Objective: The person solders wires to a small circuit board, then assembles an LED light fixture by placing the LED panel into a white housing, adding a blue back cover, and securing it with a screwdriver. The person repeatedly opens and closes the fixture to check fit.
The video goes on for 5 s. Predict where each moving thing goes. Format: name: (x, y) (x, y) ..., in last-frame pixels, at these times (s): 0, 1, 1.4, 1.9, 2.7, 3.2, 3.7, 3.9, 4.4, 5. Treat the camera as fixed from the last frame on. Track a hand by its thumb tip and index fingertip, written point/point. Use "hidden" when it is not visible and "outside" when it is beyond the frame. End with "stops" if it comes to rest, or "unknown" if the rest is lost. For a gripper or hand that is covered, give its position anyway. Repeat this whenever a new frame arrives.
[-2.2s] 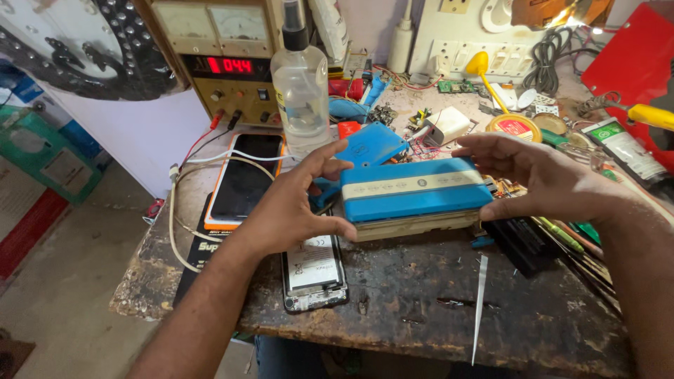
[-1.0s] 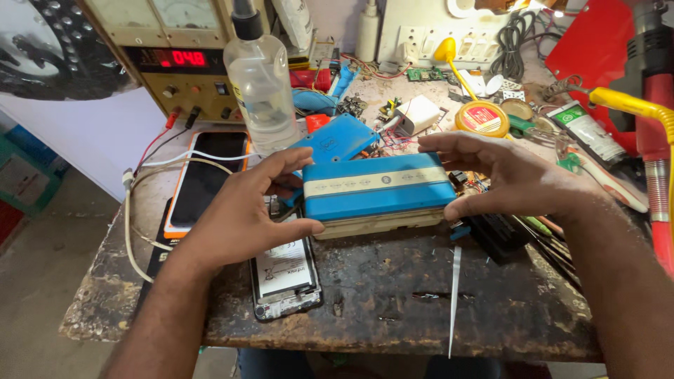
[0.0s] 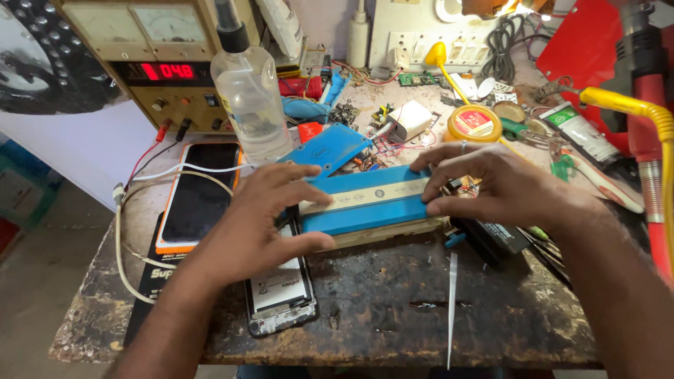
white folding lamp housing: (379, 233) (361, 228) (369, 220) (394, 196) (393, 183) (387, 169) (399, 183) (393, 173) (390, 146) (384, 154)
blue back cover with cream stripe: (369, 200) (364, 197) (379, 147) (431, 102) (382, 65) (346, 28) (347, 31) (348, 32) hidden hidden
silver tweezers: (451, 306) (451, 306) (451, 306) (451, 306) (451, 306) (451, 306) (451, 306) (451, 306) (466, 308) (463, 300)
left hand: (329, 252)/(325, 200) (368, 241)/(292, 136) (364, 263)/(338, 184) (382, 214)/(357, 172) (379, 147)/(384, 138) (372, 131)/(381, 123) (382, 136)/(380, 128) (374, 129)/(376, 124) (366, 103)/(375, 107) (365, 104)/(371, 100)
right hand: (436, 213)/(426, 197) (381, 222)/(374, 159) (406, 195)/(413, 145) (417, 161)/(417, 150) (447, 189)/(446, 153) (456, 191)/(463, 168) (544, 247)/(455, 216) (566, 196)/(493, 172) (425, 237)/(427, 222) (442, 240)/(437, 230)

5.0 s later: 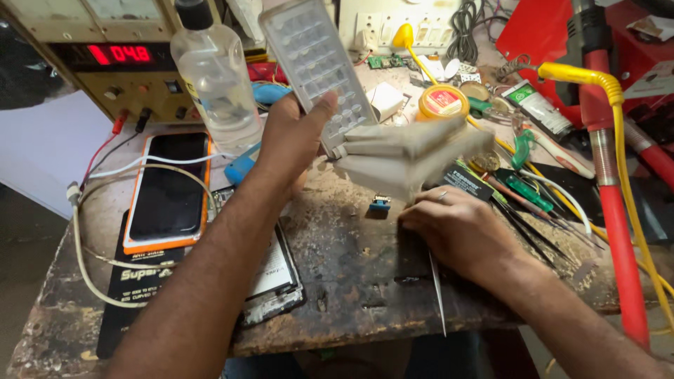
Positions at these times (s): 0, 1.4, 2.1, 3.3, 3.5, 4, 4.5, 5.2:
white folding lamp housing: (353, 145) (353, 161) (336, 154) (342, 169) (345, 170) (349, 173) (338, 150) (362, 169)
blue back cover with cream stripe: hidden (343, 12) (290, 6) hidden hidden outside (313, 33) (329, 19)
silver tweezers: (436, 284) (462, 189) stops
black rectangular battery: (463, 182) (463, 182) (463, 182) (463, 182) (463, 182) (465, 177) (466, 172) (451, 161)
small brown circuit board with wires: (400, 162) (400, 162) (400, 162) (400, 162) (400, 162) (394, 144) (396, 133) (396, 133)
left hand: (330, 96)/(337, 91) (346, 118)/(349, 102) (315, 113)/(321, 101) (315, 103)/(328, 95) (318, 107)/(331, 98) (322, 118)/(336, 109) (305, 90)/(319, 79) (345, 121)/(355, 108)
right hand: (413, 227)/(408, 218) (349, 281)/(388, 226) (425, 244)/(434, 225) (423, 277)/(416, 262) (422, 281)/(427, 272) (404, 196)/(397, 187) (401, 213)/(382, 183) (385, 231)/(386, 176)

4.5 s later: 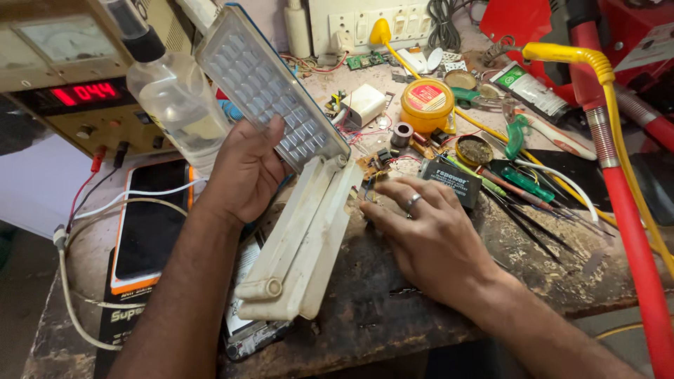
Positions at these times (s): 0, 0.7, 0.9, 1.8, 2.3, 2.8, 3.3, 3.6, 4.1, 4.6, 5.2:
white folding lamp housing: (318, 174) (345, 191) (345, 187) (334, 175) (333, 166) (324, 168) (325, 165) (337, 163) (342, 168) (349, 165) (357, 166)
blue back cover with cream stripe: (276, 58) (288, 44) (282, 45) (303, 36) (301, 33) (287, 20) (293, 13) (301, 8) (314, 12) hidden hidden
green-handled screwdriver: (524, 184) (524, 184) (524, 184) (524, 184) (524, 184) (500, 158) (505, 206) (489, 210) (441, 174) (398, 90) (385, 104)
black rectangular battery: (453, 183) (444, 168) stops
left hand: (275, 117)/(290, 103) (319, 145)/(330, 128) (321, 145)/(332, 135) (320, 139)/(319, 109) (317, 135)/(314, 108) (309, 124)/(312, 97) (312, 123)/(311, 95) (318, 118)/(315, 89) (326, 120)/(321, 91) (335, 120)/(329, 90) (354, 116)/(338, 92)
right hand: (389, 233)/(365, 205) (375, 252)/(372, 193) (383, 242)/(373, 194) (450, 140)/(449, 126) (533, 147)/(531, 136) (512, 162)/(513, 142) (473, 205)/(476, 195) (472, 211)/(472, 193) (422, 166)/(428, 164) (370, 93)/(374, 92) (371, 99)/(366, 81)

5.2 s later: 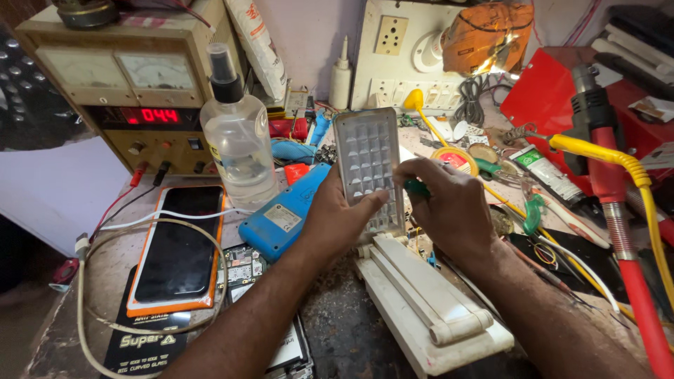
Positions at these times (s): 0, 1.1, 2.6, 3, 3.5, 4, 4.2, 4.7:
white folding lamp housing: (381, 240) (381, 233) (411, 185) (439, 194) (451, 198) (454, 210) (456, 210) (446, 214)
blue back cover with cream stripe: hidden hidden (438, 106) (477, 124) (496, 129) (509, 149) (516, 150) (520, 156)
green-handled screwdriver: (417, 189) (424, 200) (478, 173) (520, 162) (522, 159) (525, 154) (532, 152) (535, 158)
left hand: (386, 195)/(372, 168) (387, 200)/(378, 171) (444, 212)/(377, 152) (454, 223)/(400, 147) (477, 231)/(425, 160) (474, 247)/(444, 165) (472, 248)/(443, 167) (467, 250)/(443, 169)
right hand: (405, 183)/(403, 168) (408, 193)/(411, 175) (435, 168)/(443, 152) (472, 185)/(473, 147) (506, 173)/(468, 121) (498, 193)/(479, 134) (502, 193)/(480, 134) (505, 202)/(482, 126)

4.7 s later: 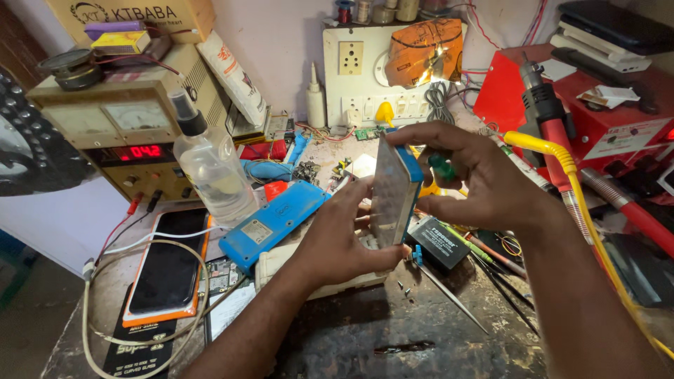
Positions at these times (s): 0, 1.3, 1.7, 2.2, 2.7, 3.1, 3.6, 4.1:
white folding lamp housing: (388, 223) (378, 223) (377, 225) (375, 221) (338, 196) (326, 185) (333, 198) (366, 177)
blue back cover with cream stripe: (411, 168) (433, 217) (487, 206) (505, 212) stops
LED panel with brown back: hidden (383, 208) (383, 204) (390, 204) (394, 159) (351, 167) (354, 175) (372, 159)
green-handled screwdriver: (442, 167) (454, 189) (455, 169) (432, 192) (446, 202) (426, 243) (419, 211) (435, 192)
left hand: (404, 255)/(385, 182) (398, 258)/(377, 191) (394, 257)/(373, 192) (395, 257)/(375, 184) (362, 234)/(343, 157) (357, 240)/(343, 160) (369, 242)/(375, 192) (389, 237)/(389, 169)
right hand: (423, 209)/(395, 143) (422, 210)/(421, 141) (462, 165)/(461, 103) (406, 200)/(425, 192) (403, 192)/(414, 192) (377, 216)/(390, 202) (376, 230)/(377, 189) (399, 214)/(387, 170)

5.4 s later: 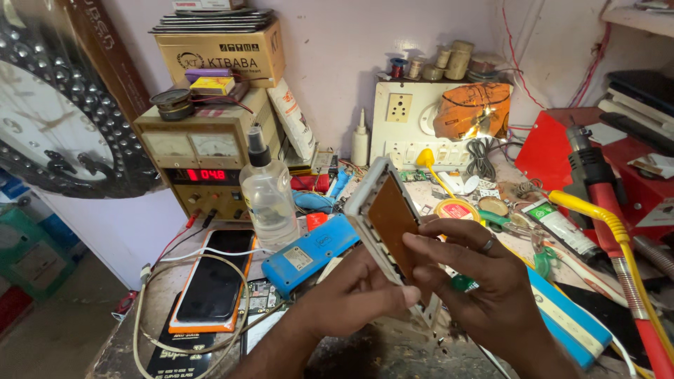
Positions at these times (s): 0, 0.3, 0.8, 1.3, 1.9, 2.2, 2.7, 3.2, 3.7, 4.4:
white folding lamp housing: (381, 253) (362, 255) (358, 255) (357, 253) (361, 250) (354, 242) (346, 237) (350, 230) (422, 216) (407, 267)
LED panel with brown back: (395, 226) (385, 233) (375, 240) (370, 241) (369, 237) (357, 227) (352, 223) (356, 221) (433, 206) hidden
green-handled screwdriver: (462, 282) (452, 292) (465, 284) (461, 286) (459, 275) (489, 285) (453, 311) (428, 331) (436, 287) (442, 250)
left hand: (413, 292)/(424, 258) (406, 261)/(417, 249) (380, 251)/(400, 215) (383, 244)/(402, 211) (379, 240)/(398, 209) (367, 228)/(377, 191) (364, 223)/(371, 186) (368, 226)/(370, 186) (472, 254)/(448, 214) (388, 230)/(402, 222)
right hand: (421, 279)/(415, 240) (418, 275)/(408, 246) (411, 273)/(412, 243) (409, 272)/(421, 244) (411, 282)/(426, 250) (425, 284)/(424, 260) (403, 293)/(403, 269) (382, 316)/(406, 268) (433, 274)/(459, 285) (420, 254)/(420, 239)

